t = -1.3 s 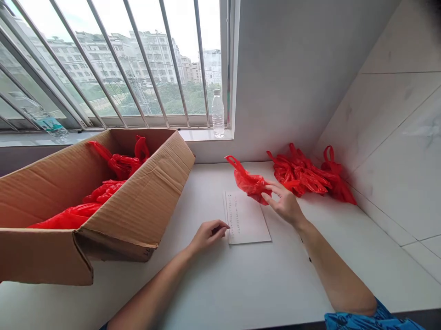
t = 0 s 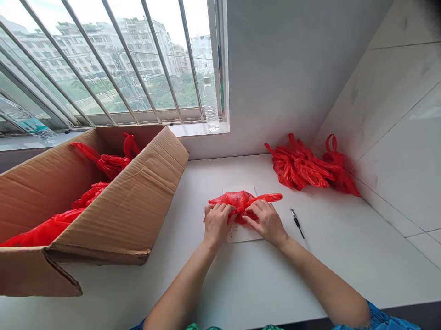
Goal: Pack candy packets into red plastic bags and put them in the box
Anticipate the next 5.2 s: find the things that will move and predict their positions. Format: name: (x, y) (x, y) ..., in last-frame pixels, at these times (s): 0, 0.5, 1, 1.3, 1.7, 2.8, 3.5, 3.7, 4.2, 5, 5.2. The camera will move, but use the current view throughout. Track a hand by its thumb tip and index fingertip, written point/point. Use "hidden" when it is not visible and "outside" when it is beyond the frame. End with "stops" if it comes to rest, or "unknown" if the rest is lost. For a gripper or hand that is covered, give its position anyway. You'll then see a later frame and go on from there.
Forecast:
red plastic bag of candy: (238, 204) (239, 204) (240, 208) (245, 209) (244, 206) (249, 207) (248, 206) (247, 206) (251, 203) stops
small red candy packet with white emblem: hidden hidden hidden hidden hidden (249, 207) (245, 210) (241, 213) (248, 210) stops
left hand: (235, 212)/(234, 213) (234, 211)/(232, 217) (209, 198)/(209, 201) (239, 214)/(242, 207) (207, 196)/(209, 195) (239, 216)/(230, 223) (233, 211)/(242, 210) (228, 214)/(236, 204) (239, 210)/(242, 197) (237, 206)/(234, 218) (236, 206)/(234, 219)
right hand: (245, 216)/(247, 213) (250, 212)/(246, 211) (275, 201)/(269, 198) (256, 208)/(255, 206) (288, 192)/(288, 189) (261, 214)/(265, 203) (256, 208)/(250, 204) (254, 213)/(244, 204) (254, 206)/(252, 217) (252, 210)/(253, 219) (253, 207)/(255, 219)

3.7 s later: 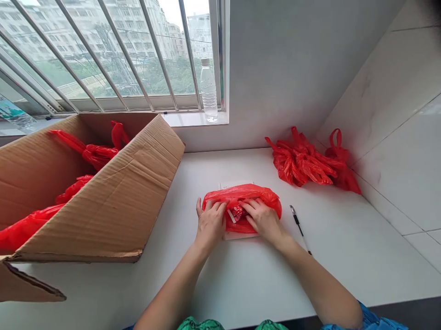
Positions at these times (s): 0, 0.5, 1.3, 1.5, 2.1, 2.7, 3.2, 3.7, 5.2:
small red candy packet with white emblem: (236, 213) (243, 212) (241, 216) (241, 215) (268, 202) hidden hidden hidden hidden
left hand: (221, 215)/(230, 204) (233, 213)/(237, 199) (230, 209)/(227, 222) (230, 209)/(227, 222) (228, 209)/(232, 217) (229, 217)/(236, 204) (231, 224)/(235, 209) (235, 220)/(237, 201) (226, 207)/(229, 217)
right hand: (249, 214)/(239, 204) (249, 210)/(247, 221) (247, 214)/(247, 222) (248, 210)/(250, 223) (264, 201)/(265, 202) (253, 207)/(254, 213) (268, 198)/(266, 195) (263, 202)/(256, 196) (249, 209)/(250, 216)

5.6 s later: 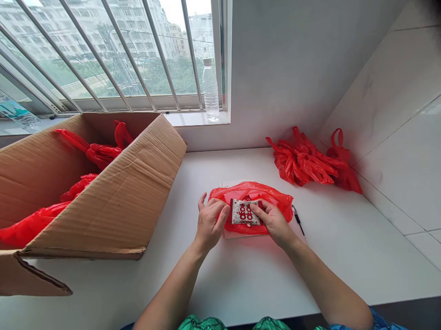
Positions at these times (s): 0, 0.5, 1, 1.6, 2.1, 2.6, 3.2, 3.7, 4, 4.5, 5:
white and dark red double-happiness packet: (245, 213) (244, 214) (248, 208) (243, 207) (244, 210) (240, 217) (240, 216) (240, 216) (239, 217) (239, 217) (236, 212)
left hand: (225, 206)/(227, 218) (233, 211)/(232, 215) (235, 216)/(236, 216) (234, 210)/(230, 216) (230, 207)/(225, 219) (228, 207)/(220, 219) (224, 205)/(217, 221) (223, 206)/(216, 221) (223, 206)/(216, 222) (223, 206)/(216, 222) (219, 204)/(214, 221)
right hand: (252, 205)/(248, 209) (243, 219)/(240, 208) (253, 206)/(247, 211) (248, 213)/(245, 211) (248, 214)/(244, 218) (251, 211)/(247, 221) (254, 208)/(257, 221) (255, 206)/(253, 222) (255, 206)/(251, 221) (254, 207)/(253, 221) (247, 221)/(248, 197)

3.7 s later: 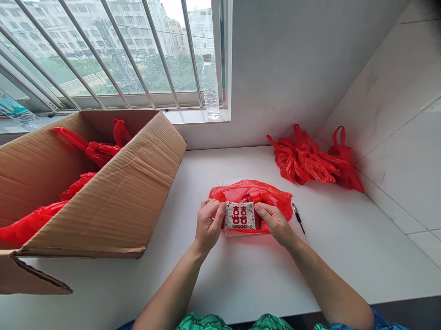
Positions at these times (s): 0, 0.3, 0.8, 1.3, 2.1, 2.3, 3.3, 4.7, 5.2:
white and dark red double-happiness packet: (240, 215) (239, 216) (239, 216) (236, 211) (251, 200) (252, 200) (247, 206) (239, 195) (239, 195)
left hand: (223, 205)/(216, 220) (223, 205)/(216, 221) (223, 205)/(216, 221) (219, 203)/(214, 220) (222, 205)/(229, 220) (222, 204)/(229, 219) (230, 207)/(233, 216) (229, 215)/(230, 191) (229, 216)/(229, 194)
right hand: (256, 205)/(253, 220) (255, 205)/(251, 219) (255, 206)/(253, 220) (247, 220)/(248, 196) (262, 208)/(242, 211) (260, 209)/(244, 208) (253, 213)/(245, 209) (251, 212)/(251, 199) (258, 203)/(256, 194)

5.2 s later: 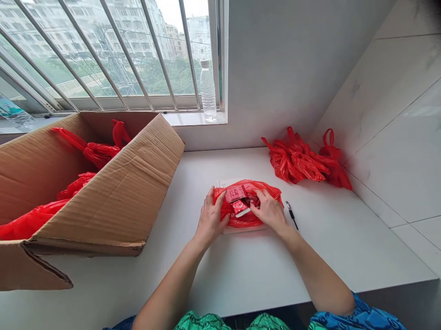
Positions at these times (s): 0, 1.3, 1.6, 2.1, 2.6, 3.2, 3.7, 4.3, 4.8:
white and dark red double-happiness packet: (236, 193) (239, 202) (257, 194) (244, 193) (240, 196) stops
small white and red patterned candy: hidden hidden hidden hidden hidden (257, 197) (246, 202) (239, 211) (245, 197)
left hand: (226, 213)/(226, 192) (231, 205)/(226, 215) (220, 199)/(226, 198) (228, 203)/(230, 200) (230, 209)/(231, 199) (229, 208)/(229, 197) (230, 207)/(231, 196) (235, 210)/(236, 195) (227, 208)/(225, 200)

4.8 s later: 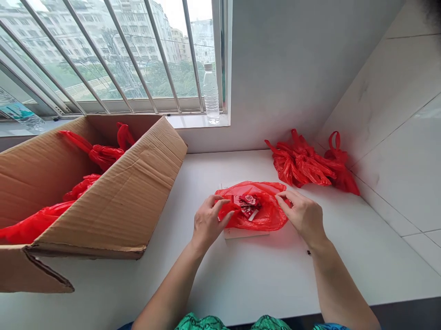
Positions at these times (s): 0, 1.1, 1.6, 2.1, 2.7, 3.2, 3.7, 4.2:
red plastic bag of candy: (252, 206) (227, 220) (212, 236) (224, 230) (221, 235) (219, 231) (221, 236) (236, 227)
left hand: (231, 211)/(229, 203) (175, 173)/(180, 165) (213, 198)/(218, 194) (234, 213)/(230, 178) (220, 193)/(233, 188) (208, 187)/(217, 183) (213, 191)/(207, 175) (234, 219)/(236, 204)
right hand: (280, 196)/(279, 198) (292, 175)/(283, 177) (227, 205)/(231, 182) (241, 188)/(238, 178) (230, 205)/(225, 207) (251, 246)/(246, 242) (283, 240)/(278, 221) (243, 229)/(240, 197)

